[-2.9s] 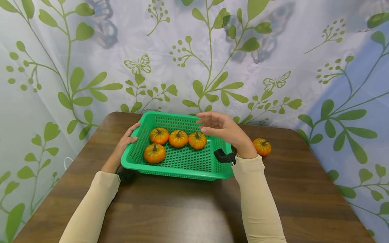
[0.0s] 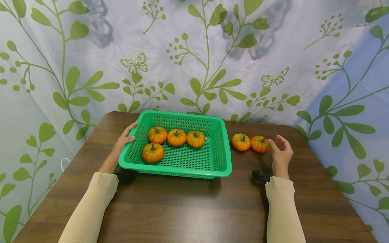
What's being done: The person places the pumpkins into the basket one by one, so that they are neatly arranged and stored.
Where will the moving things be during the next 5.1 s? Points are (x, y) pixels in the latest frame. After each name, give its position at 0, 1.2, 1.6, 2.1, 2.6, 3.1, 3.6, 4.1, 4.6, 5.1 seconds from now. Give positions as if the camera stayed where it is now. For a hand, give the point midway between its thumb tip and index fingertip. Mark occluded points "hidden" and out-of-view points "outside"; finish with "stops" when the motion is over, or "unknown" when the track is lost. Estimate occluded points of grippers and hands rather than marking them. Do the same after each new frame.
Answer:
small orange pumpkin: (260, 144) (261, 144) (260, 145) (263, 144) (265, 142) (267, 137) (264, 133) (257, 131) (249, 133) (240, 135)
right hand: (275, 137) (268, 143) (267, 144) (271, 144) (272, 142) (274, 137) (271, 132) (264, 130) (256, 132) (247, 134)

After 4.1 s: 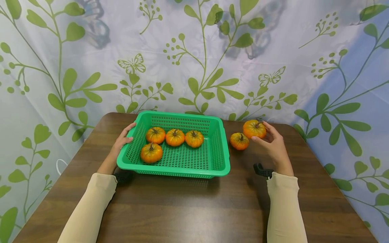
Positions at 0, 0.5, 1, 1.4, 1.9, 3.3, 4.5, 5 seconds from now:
small orange pumpkin: (254, 130) (246, 131) (237, 134) (231, 136) (222, 140) (187, 141) (177, 147) (175, 153)
right hand: (262, 129) (253, 131) (245, 133) (238, 135) (228, 140) (192, 139) (182, 145) (180, 150)

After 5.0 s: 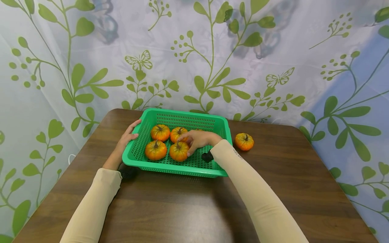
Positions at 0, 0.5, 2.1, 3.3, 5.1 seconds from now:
right hand: (184, 148) (183, 149) (186, 136) (205, 124) (257, 127)

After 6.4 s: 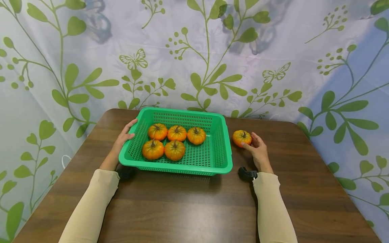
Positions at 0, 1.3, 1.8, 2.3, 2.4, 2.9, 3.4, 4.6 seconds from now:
small orange pumpkin: (242, 138) (244, 138) (245, 135) (248, 130) (248, 129) (246, 126) (238, 127) (217, 136)
right hand: (251, 138) (252, 138) (252, 136) (256, 131) (256, 130) (254, 127) (247, 128) (226, 136)

